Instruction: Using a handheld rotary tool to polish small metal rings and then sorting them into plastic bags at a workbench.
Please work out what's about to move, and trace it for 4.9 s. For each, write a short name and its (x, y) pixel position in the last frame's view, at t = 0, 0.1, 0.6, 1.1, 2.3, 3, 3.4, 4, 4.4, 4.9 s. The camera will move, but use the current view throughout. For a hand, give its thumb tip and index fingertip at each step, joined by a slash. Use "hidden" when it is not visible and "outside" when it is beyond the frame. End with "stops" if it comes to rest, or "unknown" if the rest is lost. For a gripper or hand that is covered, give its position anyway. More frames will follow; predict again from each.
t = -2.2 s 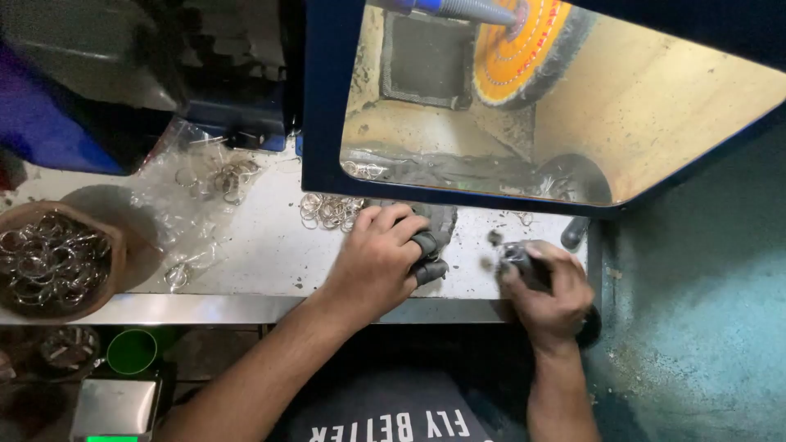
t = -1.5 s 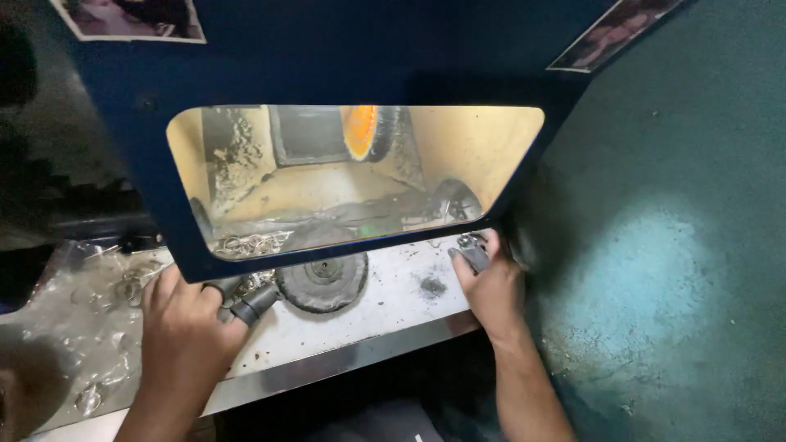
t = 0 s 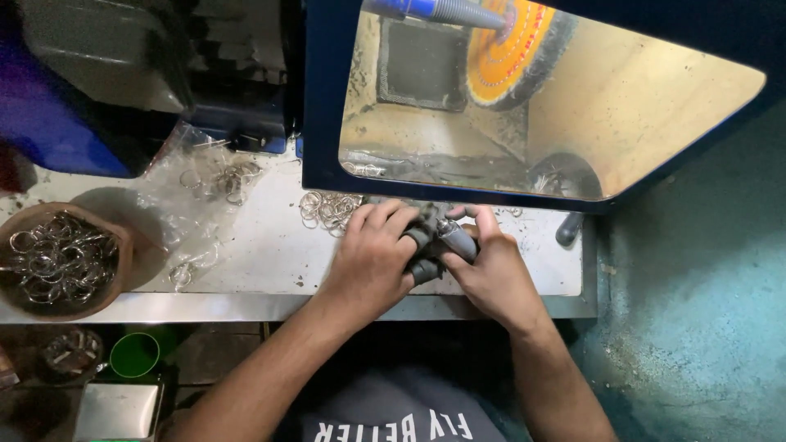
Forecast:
grey handheld rotary tool: (458, 241) (460, 240) (492, 241) (497, 241) (472, 253) (469, 254) (469, 253) (512, 260) (525, 255) (541, 264)
left hand: (404, 264)/(406, 249) (407, 262)/(408, 250) (426, 257)/(413, 249) (406, 254)/(413, 250) (414, 253)/(415, 251) (400, 257)/(409, 254) (415, 256)/(413, 250) (404, 256)/(411, 254) (434, 264)/(413, 252) (311, 249)/(296, 231)
right hand: (446, 257)/(449, 215) (447, 257)/(451, 215) (480, 240)/(497, 223) (486, 242)/(496, 230) (451, 254)/(466, 242) (451, 256)/(466, 244) (448, 256)/(464, 243) (492, 258)/(515, 251) (510, 246)/(531, 248) (524, 262)/(549, 254)

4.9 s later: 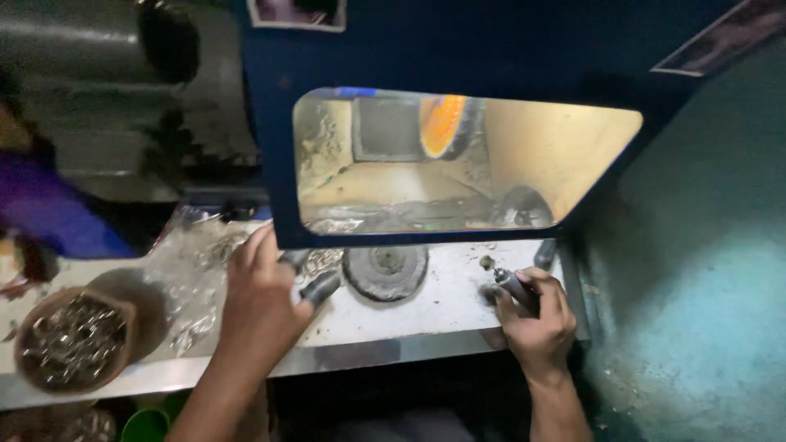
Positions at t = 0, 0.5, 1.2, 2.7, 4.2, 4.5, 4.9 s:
grey handheld rotary tool: (517, 289) (518, 248) (424, 272) (453, 273) (451, 294) stops
left hand: (302, 299)/(287, 284) (390, 325)/(381, 298) (393, 350)/(396, 322) (395, 304)/(402, 293) (407, 298)/(401, 294) (413, 299)/(400, 293) (422, 303)/(402, 290)
right hand: (501, 289)/(523, 278) (505, 251)/(521, 256) (417, 284)/(416, 248) (424, 295)/(444, 255) (432, 298)/(446, 284) stops

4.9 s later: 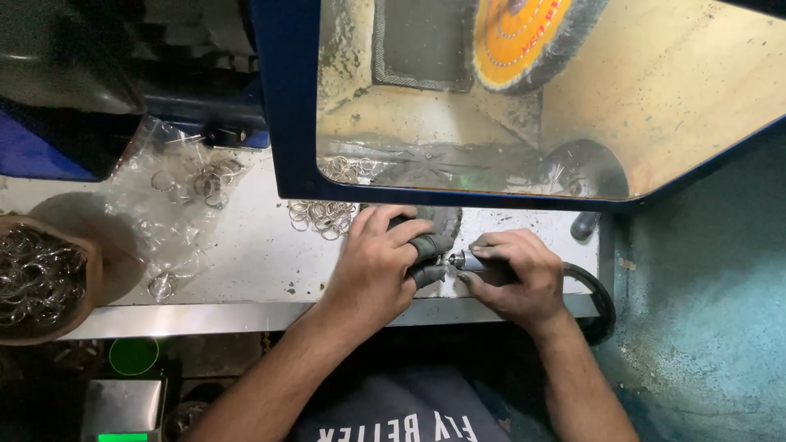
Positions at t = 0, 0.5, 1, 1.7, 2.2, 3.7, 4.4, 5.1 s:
grey handheld rotary tool: (483, 264) (482, 264) (482, 264) (529, 258) (528, 255) (567, 215) (476, 226) (471, 224)
left hand: (444, 271)/(421, 253) (443, 271)/(422, 255) (446, 271)/(423, 254) (439, 266)/(420, 254) (417, 268)/(397, 257) (419, 304)/(412, 272) (419, 302)/(405, 278) (422, 288)/(402, 257)
right hand: (456, 267)/(478, 254) (459, 268)/(478, 254) (461, 265)/(476, 254) (507, 253)/(536, 249) (505, 247)/(533, 245) (543, 215)/(562, 204) (451, 246)/(454, 210) (448, 248)/(467, 216)

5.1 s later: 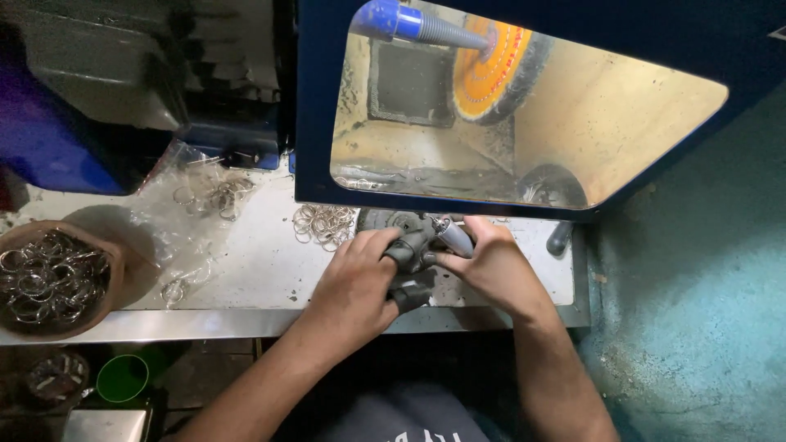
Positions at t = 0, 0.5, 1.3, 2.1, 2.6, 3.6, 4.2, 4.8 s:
grey handheld rotary tool: (456, 238) (479, 245) (516, 245) (465, 272) stops
left hand: (413, 295)/(395, 268) (415, 271)/(405, 267) (414, 270)/(407, 269) (400, 268)/(410, 267) (407, 269)/(412, 266) (412, 272)/(411, 266) (421, 279)/(409, 271) (413, 267)/(409, 267)
right hand: (435, 259)/(452, 232) (451, 261)/(480, 240) (506, 249)/(528, 228) (443, 275)/(459, 260) stops

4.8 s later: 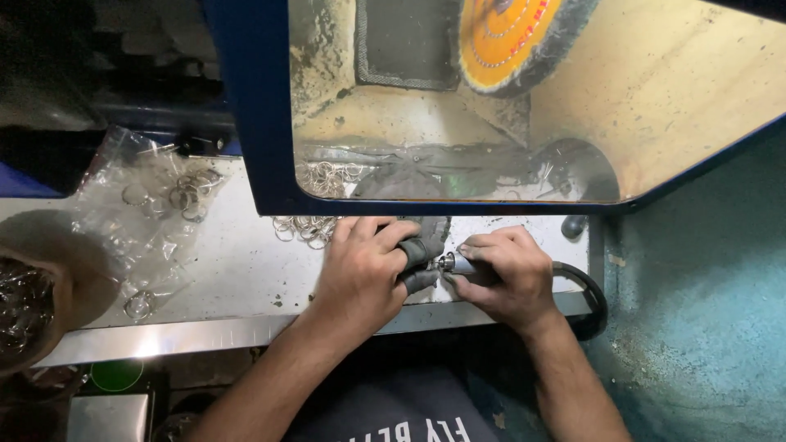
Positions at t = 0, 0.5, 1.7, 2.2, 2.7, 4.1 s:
grey handheld rotary tool: (469, 265) (511, 260) (548, 251) (546, 214) (434, 243) (479, 239)
left hand: (410, 263)/(405, 264) (403, 271)/(402, 268) (310, 272)/(286, 240) (356, 315)/(336, 287) (356, 309)/(332, 282) (381, 268)/(396, 260)
right hand: (449, 271)/(462, 254) (488, 260)/(518, 253) (524, 240)/(554, 228) (519, 204)/(545, 184) (433, 249)/(417, 214) (444, 260)/(485, 213)

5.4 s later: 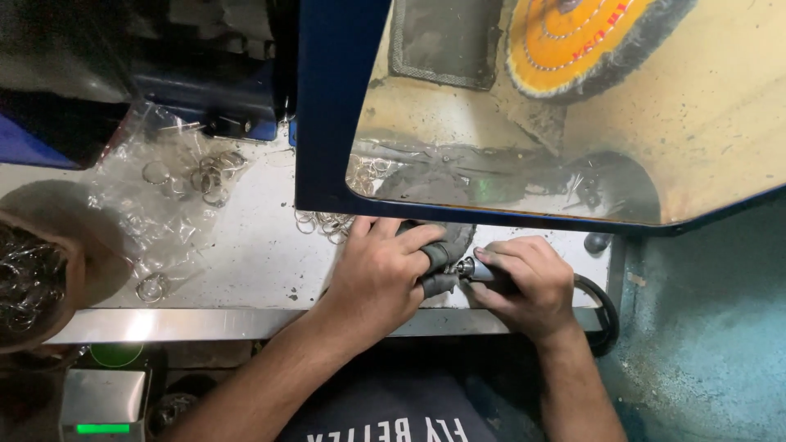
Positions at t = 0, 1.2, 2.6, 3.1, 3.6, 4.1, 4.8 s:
grey handheld rotary tool: (488, 271) (492, 271) (587, 219) (583, 177) (580, 197) (588, 246) (617, 237)
left hand: (417, 264)/(430, 265) (420, 263)/(433, 264) (430, 265)/(436, 265) (431, 295)/(430, 254) (361, 264)/(319, 204) (386, 351)/(393, 316) (398, 425)/(433, 341)
right hand: (466, 275)/(479, 253) (472, 273)/(484, 256) (552, 191)/(583, 187) (571, 178)/(586, 160) (565, 203)/(578, 179) (569, 243)/(597, 209) (533, 287)/(545, 270)

